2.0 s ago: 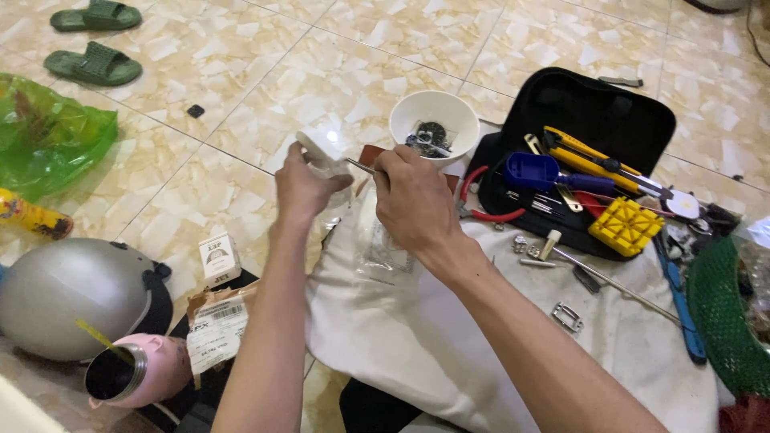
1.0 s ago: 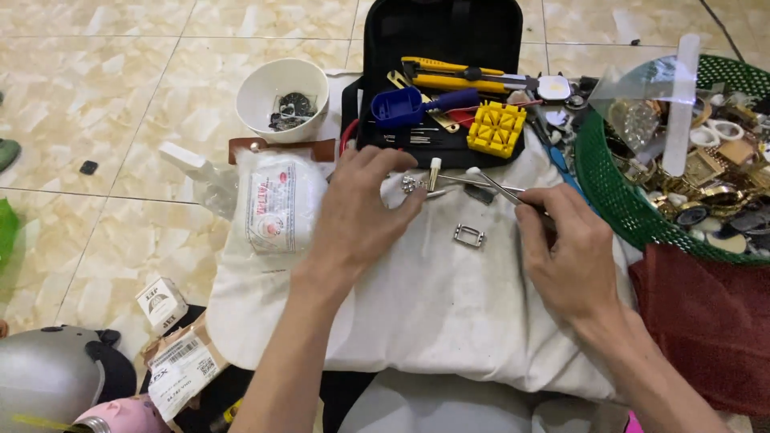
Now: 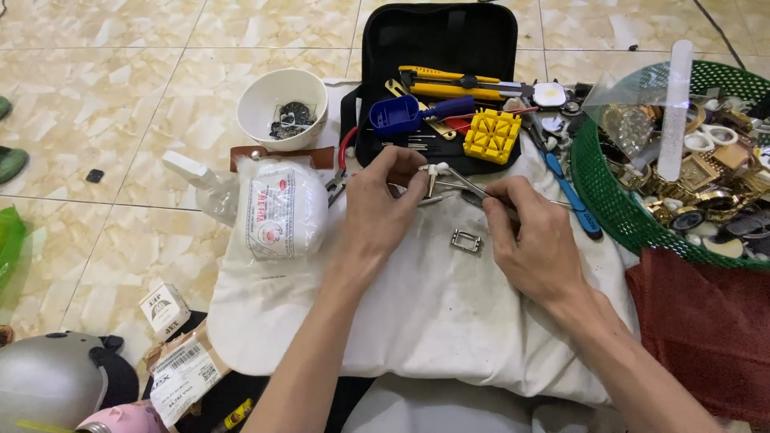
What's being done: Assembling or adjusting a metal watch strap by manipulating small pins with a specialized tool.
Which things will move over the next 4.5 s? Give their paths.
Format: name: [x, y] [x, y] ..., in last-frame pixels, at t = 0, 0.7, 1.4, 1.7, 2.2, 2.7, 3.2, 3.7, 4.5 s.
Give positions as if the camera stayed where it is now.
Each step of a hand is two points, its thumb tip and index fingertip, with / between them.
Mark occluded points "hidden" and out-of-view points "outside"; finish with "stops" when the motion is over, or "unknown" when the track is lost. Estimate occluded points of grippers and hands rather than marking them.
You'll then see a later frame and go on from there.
small silver watch link: [422, 170] [442, 174] [450, 169] stops
left hand: [422, 177]/[423, 164] [446, 180]/[448, 170] [457, 175]/[451, 159] [455, 171]/[446, 155] [456, 179]/[450, 161] [455, 180]/[451, 165] [455, 177]/[453, 159] [458, 177]/[456, 162] [455, 174]/[449, 156]

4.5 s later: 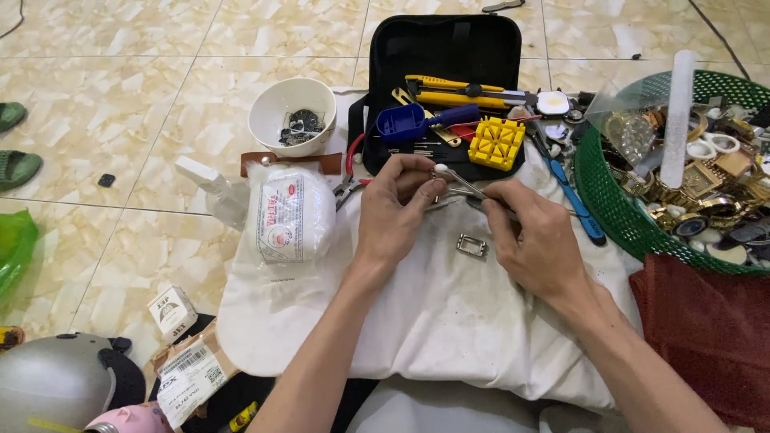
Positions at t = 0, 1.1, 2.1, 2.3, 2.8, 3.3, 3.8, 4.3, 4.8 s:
red-handled pliers: [351, 177] [351, 177] [351, 177] [351, 177] [351, 177] [351, 177] [362, 165] [358, 165] [348, 166]
left hand: [443, 181]/[437, 163] [437, 179]/[428, 152] [435, 172]/[437, 159] [409, 160]/[411, 151] [404, 187]/[399, 180] [399, 187]/[384, 182] [395, 182]/[367, 170] [389, 191]/[372, 169] [384, 191]/[370, 169]

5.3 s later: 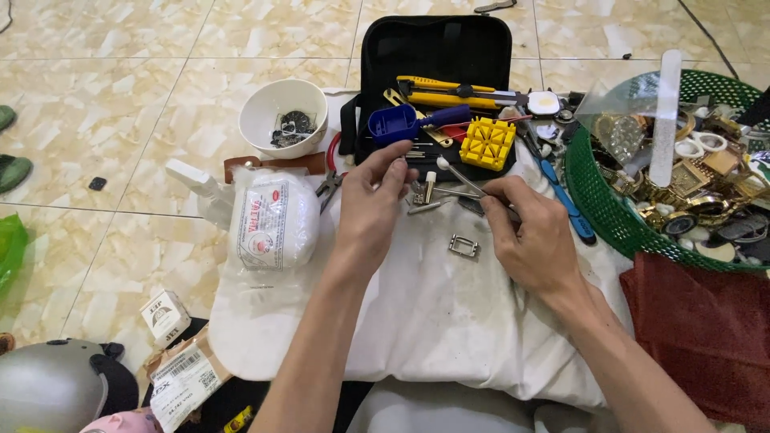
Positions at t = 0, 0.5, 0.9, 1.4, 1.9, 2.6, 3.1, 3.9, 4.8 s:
small silver watch link: [403, 159] [437, 168] [440, 167] [436, 164] [439, 168] [450, 180] [437, 168] stops
left hand: [400, 164]/[410, 146] [439, 168]/[443, 147] [441, 173]/[439, 152] [445, 174]/[431, 149] [447, 173]/[442, 156] [462, 184]/[453, 168] [446, 171]/[438, 159] [452, 180]/[439, 162] [442, 179]/[438, 157]

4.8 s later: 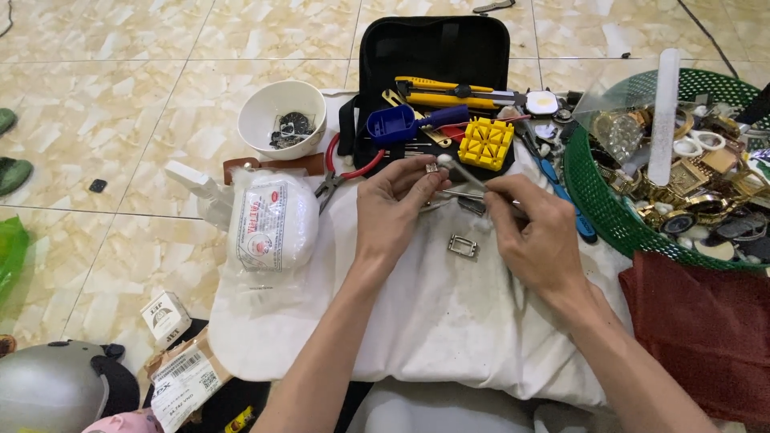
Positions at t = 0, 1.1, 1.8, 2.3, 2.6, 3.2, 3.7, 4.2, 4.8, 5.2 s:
small silver watch link: [431, 168] [432, 176] [441, 173] [437, 172] [432, 171] [436, 173] [417, 198] [417, 198] hidden hidden
small silver watch clasp piece: hidden hidden hidden hidden hidden hidden hidden hidden [410, 191] [413, 158]
left hand: [440, 179]/[436, 157] [439, 180]/[435, 160] [441, 183]/[435, 164] [442, 177]/[434, 161] [437, 177]/[432, 161] [445, 181]/[433, 170] [418, 173]/[404, 158] [390, 186]/[383, 174] [409, 193]/[421, 184] [419, 172]/[421, 151]

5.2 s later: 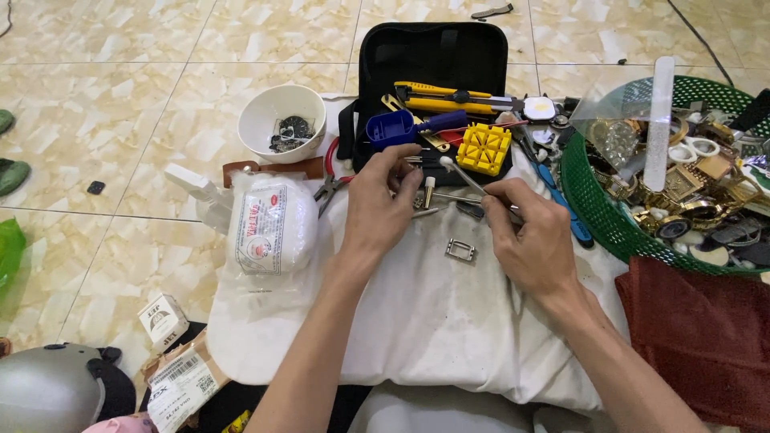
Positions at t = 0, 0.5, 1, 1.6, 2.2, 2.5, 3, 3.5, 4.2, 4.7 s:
small silver watch clasp piece: [413, 161] [431, 166] [441, 169] [435, 168] [435, 168] [436, 172] [440, 174] [429, 164] [439, 172] [438, 174]
left hand: [419, 175]/[420, 154] [423, 167]/[424, 155] [438, 171]/[439, 160] [432, 171]/[436, 158] [436, 173]/[437, 159] [442, 178]/[438, 161] [443, 182]/[438, 161] [428, 166]/[433, 162] [442, 180]/[440, 161] [443, 182]/[439, 162]

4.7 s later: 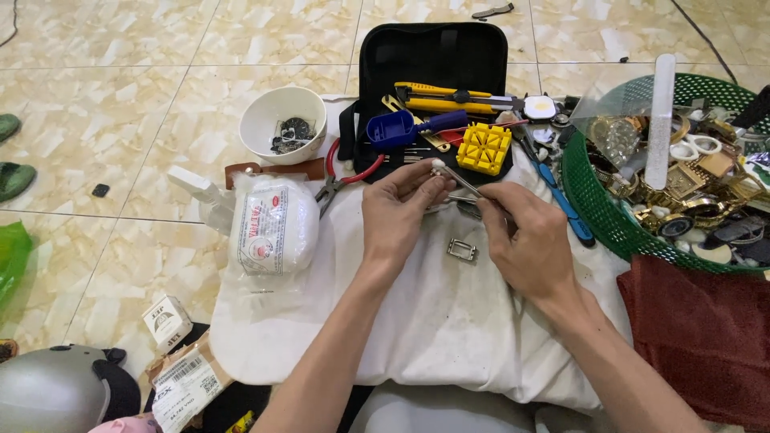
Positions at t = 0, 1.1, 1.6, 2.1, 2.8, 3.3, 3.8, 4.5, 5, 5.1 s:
small silver watch clasp piece: [438, 173] [437, 176] [434, 176] [435, 174] [436, 174] [427, 162] [422, 162] [397, 193] stops
left hand: [443, 181]/[438, 161] [442, 186]/[431, 162] [441, 184]/[431, 157] [437, 183]/[419, 147] [436, 181]/[420, 144] [427, 170]/[429, 154] [420, 163]/[428, 161] [384, 163]/[389, 167] [404, 200]/[411, 184] [409, 203]/[418, 189]

